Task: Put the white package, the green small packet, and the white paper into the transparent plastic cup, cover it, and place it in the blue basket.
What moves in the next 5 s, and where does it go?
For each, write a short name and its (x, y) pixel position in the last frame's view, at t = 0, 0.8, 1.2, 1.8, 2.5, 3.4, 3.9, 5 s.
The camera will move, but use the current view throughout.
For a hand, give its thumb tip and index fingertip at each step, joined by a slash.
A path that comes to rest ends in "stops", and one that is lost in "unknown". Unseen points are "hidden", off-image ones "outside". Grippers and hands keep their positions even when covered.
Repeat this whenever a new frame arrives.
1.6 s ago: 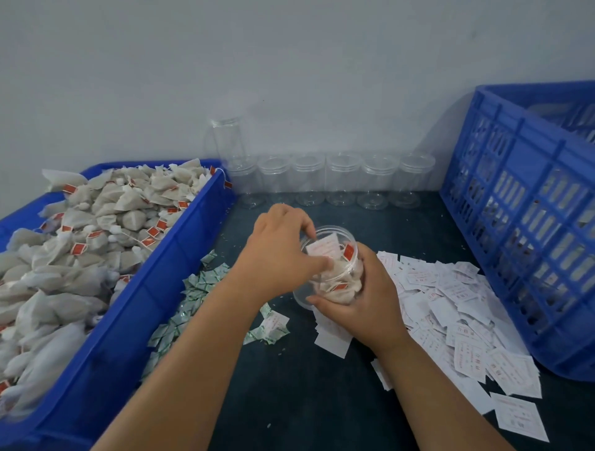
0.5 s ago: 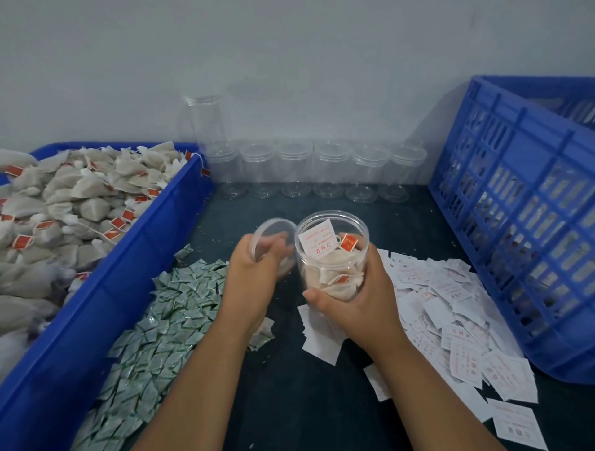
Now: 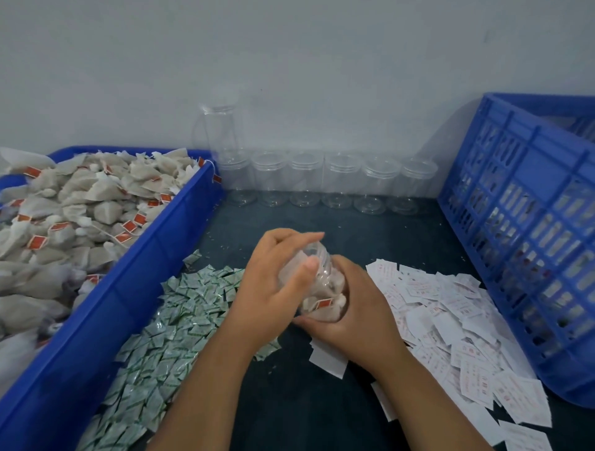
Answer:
clear plastic jar: (319, 290) (314, 294) (315, 323) (307, 316) (311, 298) (314, 305) (292, 274) outside
clear round plastic lid: (302, 264) (299, 268) (300, 281) (300, 268) (303, 264) (311, 262) (296, 247) outside
left hand: (308, 251)/(320, 234) (317, 260)/(318, 240) (324, 286)/(327, 253) (313, 285)/(290, 214) (327, 286)/(301, 227) (325, 277)/(311, 230) (261, 235)/(281, 221) outside
right hand: (294, 319)/(319, 263) (286, 318)/(315, 260) (294, 330)/(300, 284) (296, 322)/(296, 278) (288, 321)/(307, 271) (297, 317)/(305, 265) (271, 274)/(311, 213) outside

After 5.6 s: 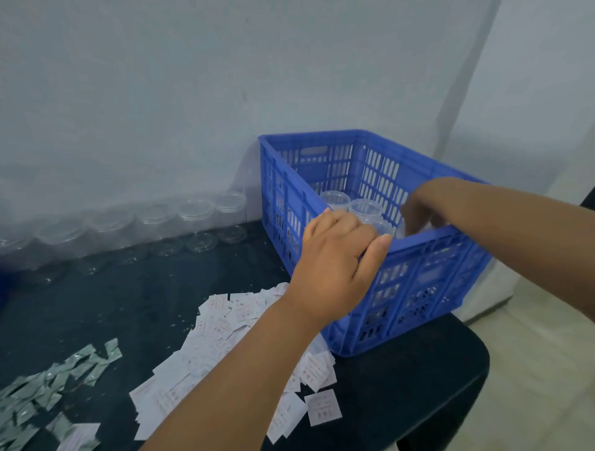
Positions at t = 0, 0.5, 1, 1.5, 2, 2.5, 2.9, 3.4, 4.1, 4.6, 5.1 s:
clear plastic jar: outside outside outside outside outside outside (110, 361) (122, 380) (133, 375) (128, 343) (135, 343)
clear round plastic lid: outside outside outside outside outside outside (98, 332) (71, 371) (50, 354) (35, 342) (112, 408)
left hand: (374, 231)/(361, 258) (373, 236)/(363, 260) (208, 299)/(202, 324) (113, 346)/(88, 385) (99, 340)/(78, 378) (91, 342)/(77, 380) (50, 339)/(79, 343) (134, 379)/(137, 319) (153, 339)/(134, 294) (85, 320)/(66, 349) (116, 382)/(106, 376)
right hand: (406, 242)/(417, 226) (357, 177)/(360, 160) (191, 290)/(185, 294) (96, 321)/(113, 299) outside/(18, 178) outside (106, 373)/(136, 315) (97, 407)/(117, 349) (99, 389)/(141, 315) (111, 377)/(151, 307) (113, 382)/(158, 303)

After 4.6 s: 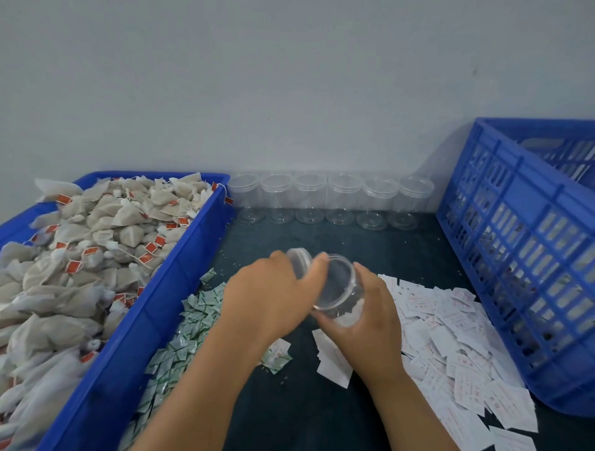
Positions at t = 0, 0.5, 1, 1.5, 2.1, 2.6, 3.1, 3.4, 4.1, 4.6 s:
clear plastic jar: (337, 291) (351, 294) (331, 305) (324, 305) (327, 303) (330, 306) (331, 304) (335, 306) stops
clear round plastic lid: (299, 264) (306, 337) stops
bunch of white tea bags: hidden hidden hidden hidden (165, 241) (245, 250) (280, 261) (307, 237) (301, 250) (335, 322)
single white tea bag: hidden hidden hidden hidden hidden (238, 273) (268, 325) stops
left hand: (325, 259)/(292, 276) (304, 318)/(295, 309) (191, 219)/(196, 233) (166, 262)/(185, 253) (165, 248)/(159, 238) (252, 240)/(247, 237) (290, 247)/(278, 249) (308, 215)/(301, 214) (316, 246)/(303, 243) (287, 269)/(282, 268)
right hand: (311, 312)/(351, 267) (323, 318)/(360, 265) (307, 329)/(342, 274) (306, 332)/(336, 276) (310, 328)/(342, 275) (308, 332)/(334, 277) (302, 332)/(331, 274) (304, 332)/(334, 275) stops

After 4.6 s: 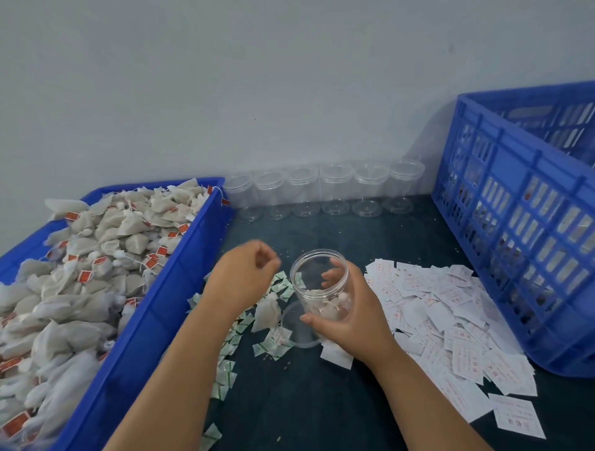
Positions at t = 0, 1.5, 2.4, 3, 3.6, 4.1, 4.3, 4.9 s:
bunch of white tea bags: hidden hidden (143, 205) (309, 252) (314, 288) (321, 283) stops
left hand: (282, 260)/(276, 259) (167, 272)/(171, 279) (159, 205)/(146, 204) (322, 256)/(306, 249) (300, 272)/(309, 269) (264, 298)/(265, 301) (273, 324)/(269, 309) (295, 252)/(289, 254)
right hand: (300, 321)/(325, 261) (296, 332)/(313, 270) (298, 327)/(317, 268) (292, 326)/(311, 267) (294, 327)/(315, 266) (299, 316)/(325, 259) (300, 316)/(326, 260) (297, 320)/(319, 262)

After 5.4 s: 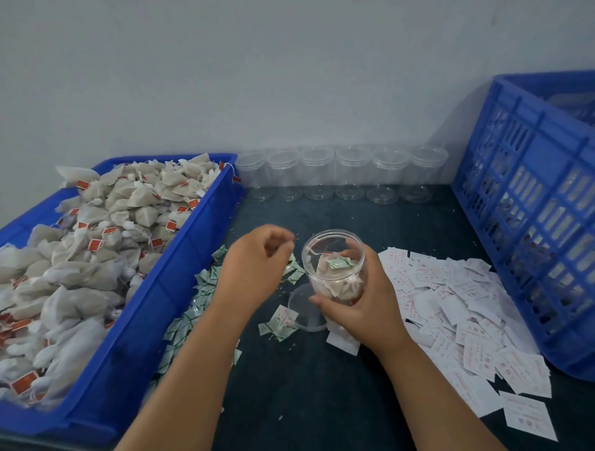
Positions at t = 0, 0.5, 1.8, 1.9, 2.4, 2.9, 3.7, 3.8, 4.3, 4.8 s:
clear plastic jar: (335, 268) (334, 269) (333, 273) (337, 269) (321, 280) (341, 263) (352, 259) (346, 262) (327, 278) (330, 294)
clear round plastic lid: (310, 308) (310, 308) (310, 308) (310, 308) (310, 308) (310, 308) (297, 303) (288, 279) (325, 263) (335, 268)
bunch of white tea bags: (338, 287) (337, 287) (338, 293) (341, 290) (330, 299) (345, 284) (354, 280) (349, 284) hidden hidden
bunch of white tea bags: (332, 269) (330, 269) (334, 280) (337, 277) (323, 288) (341, 273) (350, 268) (346, 272) hidden hidden
small green packet: (338, 263) (338, 264) (338, 268) (341, 265) (328, 275) (352, 259) (364, 253) (358, 256) (341, 259) (325, 261)
white paper slip with red print: (284, 316) (285, 317) (317, 252) (321, 253) (311, 269) (334, 259) (346, 254) (340, 258) hidden hidden
left hand: (291, 241)/(295, 239) (280, 308)/(285, 295) (326, 263)/(304, 237) (322, 241)/(308, 225) (311, 274)/(306, 250) (304, 303)/(298, 295) (290, 277)/(285, 288) (277, 260)/(283, 263) (360, 292)/(350, 233) (368, 283)/(352, 259)
right hand: (310, 297)/(339, 239) (308, 299)/(339, 241) (308, 302)/(339, 239) (310, 300)/(342, 238) (301, 313)/(328, 248) (316, 291)/(349, 237) (324, 285)/(360, 234) (321, 290)/(354, 235) (305, 302)/(322, 253) (314, 313)/(314, 266)

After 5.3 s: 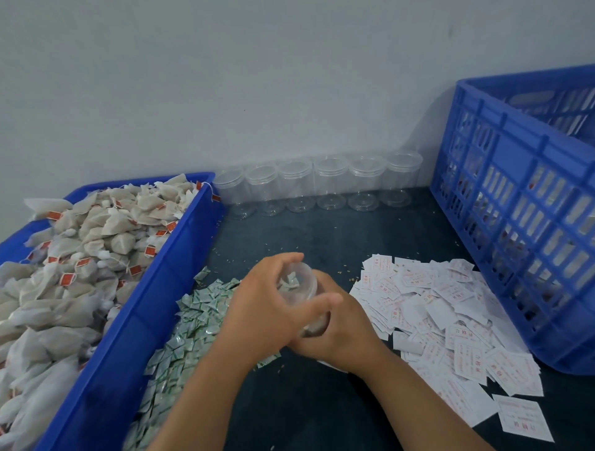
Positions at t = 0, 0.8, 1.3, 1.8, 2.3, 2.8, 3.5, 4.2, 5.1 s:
clear plastic jar: (307, 309) (305, 327) (310, 307) (312, 288) (332, 254) outside outside outside hidden
clear round plastic lid: (294, 284) (293, 286) (297, 273) (296, 254) (339, 230) outside outside outside hidden
bunch of white tea bags: hidden (304, 341) hidden hidden hidden outside hidden hidden hidden
bunch of white tea bags: hidden (309, 321) (315, 308) (313, 285) (444, 203) outside hidden hidden hidden
white paper slip with red print: hidden hidden hidden (308, 270) (337, 254) hidden hidden hidden hidden
left hand: (335, 301)/(309, 252) (317, 299)/(323, 270) (320, 289)/(305, 247) (291, 251)/(312, 243) (287, 242)/(307, 235) outside outside outside (340, 275)/(334, 291)
right hand: (285, 333)/(294, 277) (286, 336)/(289, 290) (288, 323)/(299, 276) (300, 293)/(328, 245) (319, 283)/(334, 212) outside outside outside (364, 288)/(365, 304)

